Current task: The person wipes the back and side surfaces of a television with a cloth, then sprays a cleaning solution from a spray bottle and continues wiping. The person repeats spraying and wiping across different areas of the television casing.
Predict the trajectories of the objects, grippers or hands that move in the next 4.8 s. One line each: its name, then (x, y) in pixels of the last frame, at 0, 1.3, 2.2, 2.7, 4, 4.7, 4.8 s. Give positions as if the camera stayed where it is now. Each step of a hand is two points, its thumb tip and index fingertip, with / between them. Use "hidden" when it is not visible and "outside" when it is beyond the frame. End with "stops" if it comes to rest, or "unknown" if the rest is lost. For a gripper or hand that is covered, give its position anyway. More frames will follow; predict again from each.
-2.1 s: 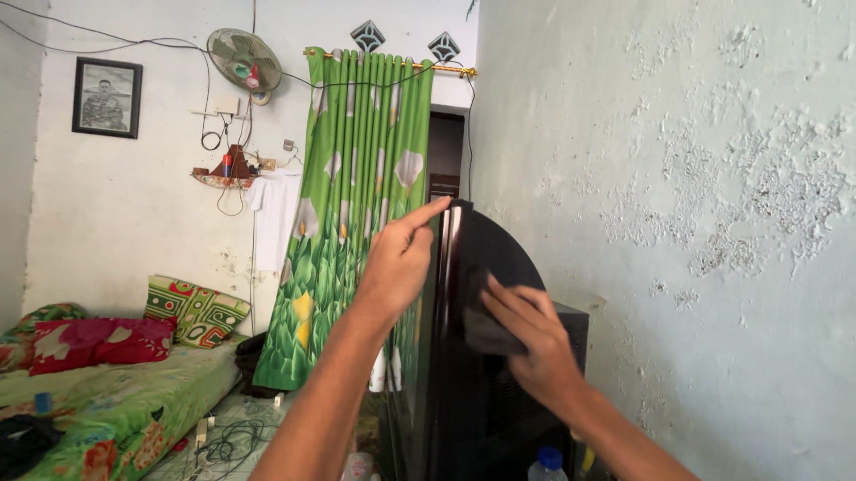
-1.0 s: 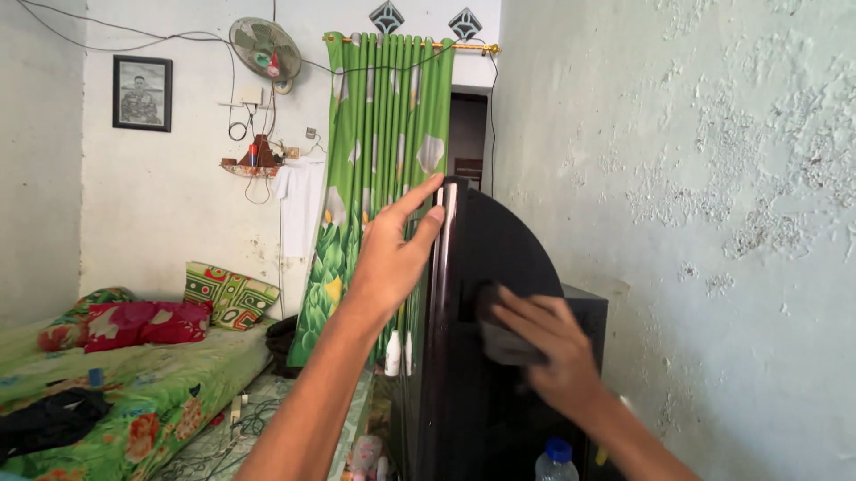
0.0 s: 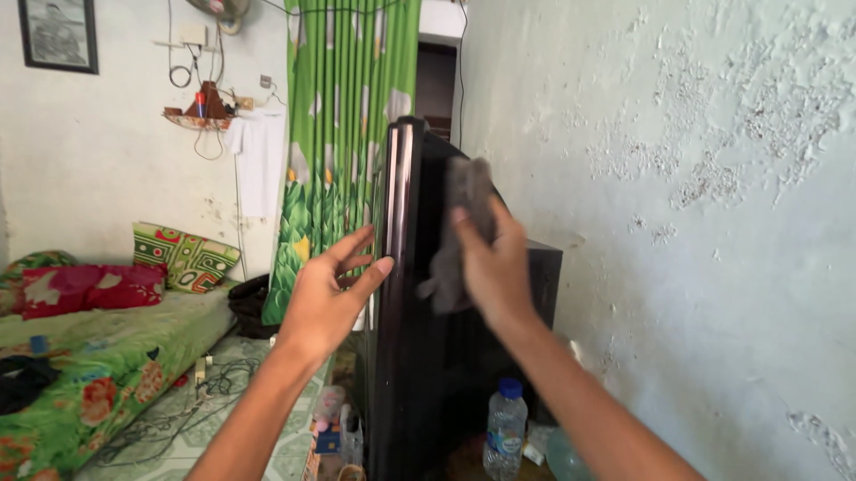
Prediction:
dark gray cloth: (457, 238) (430, 397) (416, 412) (391, 480) (418, 308) (408, 255) (391, 220)
left hand: (388, 263)/(368, 223) (329, 305)/(340, 278) (331, 376)/(344, 345) (325, 384)/(336, 354) (330, 330)/(339, 294) (327, 289)/(334, 251) (327, 278)/(333, 239)
right hand: (452, 228)/(460, 188) (455, 364)/(400, 370) (448, 397)/(402, 391) (400, 469)/(368, 462) (451, 315)/(406, 290) (448, 260)/(400, 232) (421, 256)/(394, 209)

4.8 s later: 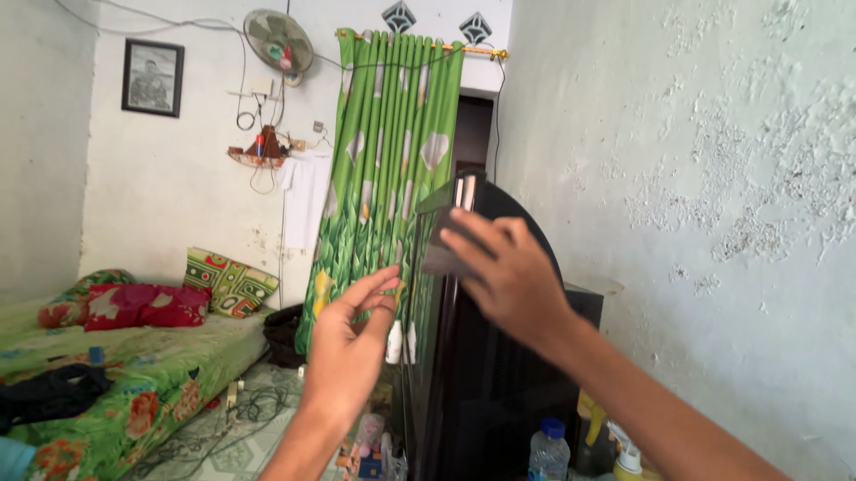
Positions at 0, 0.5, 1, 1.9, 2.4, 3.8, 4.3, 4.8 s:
dark gray cloth: (447, 251) (443, 270) (456, 248) (495, 226) (498, 284) (507, 234) (482, 255) (479, 276)
left hand: (392, 299)/(398, 265) (379, 280)/(389, 244) (381, 271)/(392, 239) (402, 273)/(414, 239) (452, 251)/(431, 194) (464, 260)/(435, 198) (462, 265)/(434, 202) (429, 267)/(437, 228)
right hand: (471, 285)/(451, 242) (468, 283)/(438, 254) (456, 264)/(453, 234) (502, 236)/(505, 203) (501, 301)/(499, 267) (508, 225)/(508, 192) (489, 227)/(491, 197) (481, 249)/(477, 215)

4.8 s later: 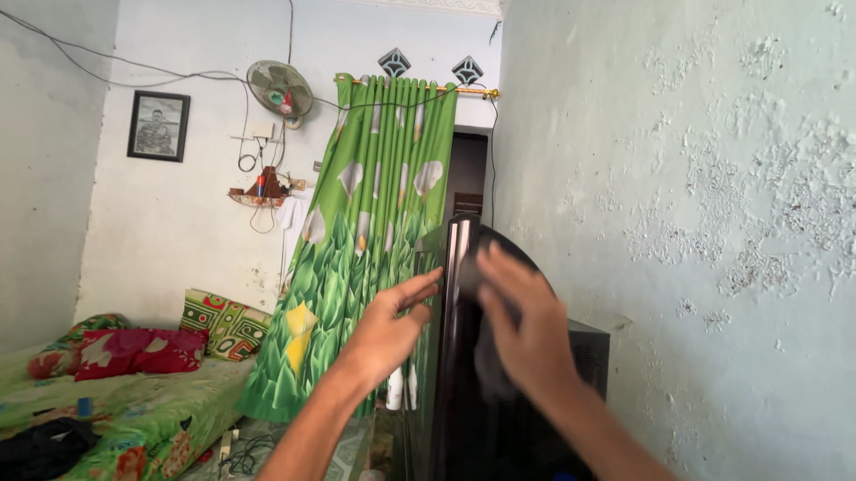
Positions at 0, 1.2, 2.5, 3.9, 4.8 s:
dark gray cloth: (484, 321) (476, 433) (538, 388) (534, 385) (561, 360)
left hand: (433, 311)/(440, 269) (430, 390)/(435, 339) (438, 388)/(429, 342) (465, 375)/(457, 254) (460, 378)/(458, 254)
right hand: (485, 293)/(481, 258) (494, 439)/(472, 413) (503, 353)/(487, 334) (501, 356)/(491, 336) (513, 335)/(496, 329)

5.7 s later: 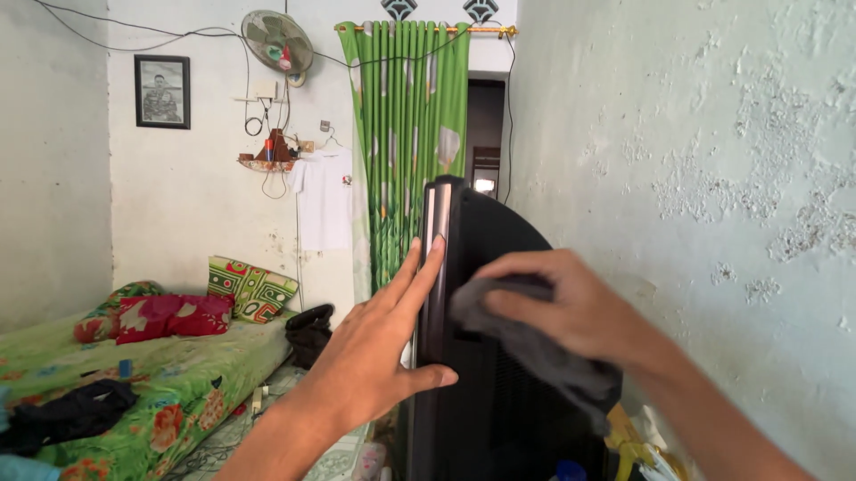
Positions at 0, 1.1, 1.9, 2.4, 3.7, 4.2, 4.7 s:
dark gray cloth: (535, 341) (511, 332) (485, 277) (505, 262) (520, 338) (537, 319) (515, 286)
left hand: (455, 386)/(441, 237) (460, 382)/(428, 233) (423, 256)/(424, 184) (423, 250)/(433, 187) (469, 322)/(439, 236) (456, 340)/(430, 258) (449, 337)/(435, 248)
right hand: (492, 304)/(474, 291) (509, 345)/(484, 300) (502, 293)/(480, 249) (522, 272)/(510, 222) (528, 329)/(534, 277) (551, 312)/(573, 279) (524, 300)/(527, 251)

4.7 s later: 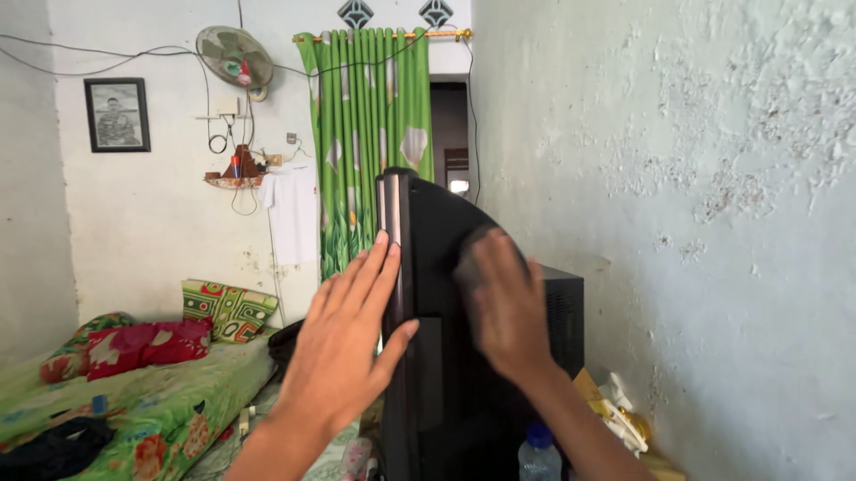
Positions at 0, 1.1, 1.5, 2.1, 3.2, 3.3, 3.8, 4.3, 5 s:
dark gray cloth: (472, 274) (433, 250) (437, 276) (517, 297) (561, 295) (560, 296) (551, 301) (462, 311) (462, 355)
black CRT television: (465, 337) (465, 337) (465, 337) (465, 337) (475, 334) (475, 337) (464, 344) (477, 370) (477, 370)
left hand: (412, 325)/(391, 244) (412, 316)/(386, 191) (410, 317)/(384, 191) (410, 312)/(378, 187) (456, 325)/(374, 258) (450, 326)/(373, 259) (432, 323)/(364, 254) (433, 327)/(363, 260) (388, 336)/(364, 306)
right hand: (482, 286)/(480, 241) (451, 260)/(433, 216) (459, 286)/(438, 244) (526, 290)/(534, 254) (557, 262)/(572, 252) (556, 265)/(572, 253) (552, 271)/(571, 257) (453, 342)/(472, 300) (473, 355)/(485, 306)

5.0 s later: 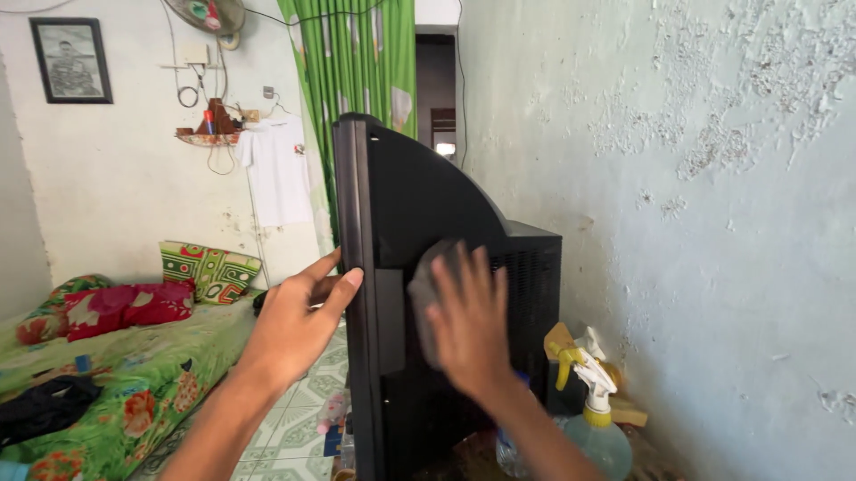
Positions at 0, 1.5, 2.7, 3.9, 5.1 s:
dark gray cloth: (431, 297) (511, 377) (449, 375) (414, 334) (380, 337)
clear water bottle with blue cap: (510, 448) (652, 333) (630, 411) stops
spray bottle with yellow and white trigger: (597, 428) (597, 428) (548, 411) (704, 285) (630, 286)
left hand: (356, 275)/(334, 250) (513, 353)/(480, 326) (445, 343)/(433, 326) (411, 305)/(398, 282) (371, 307)/(361, 285)
right hand: (441, 296)/(453, 249) (640, 294)/(655, 281) (542, 369)/(543, 353) (560, 244)/(616, 280) (504, 233)/(570, 269)

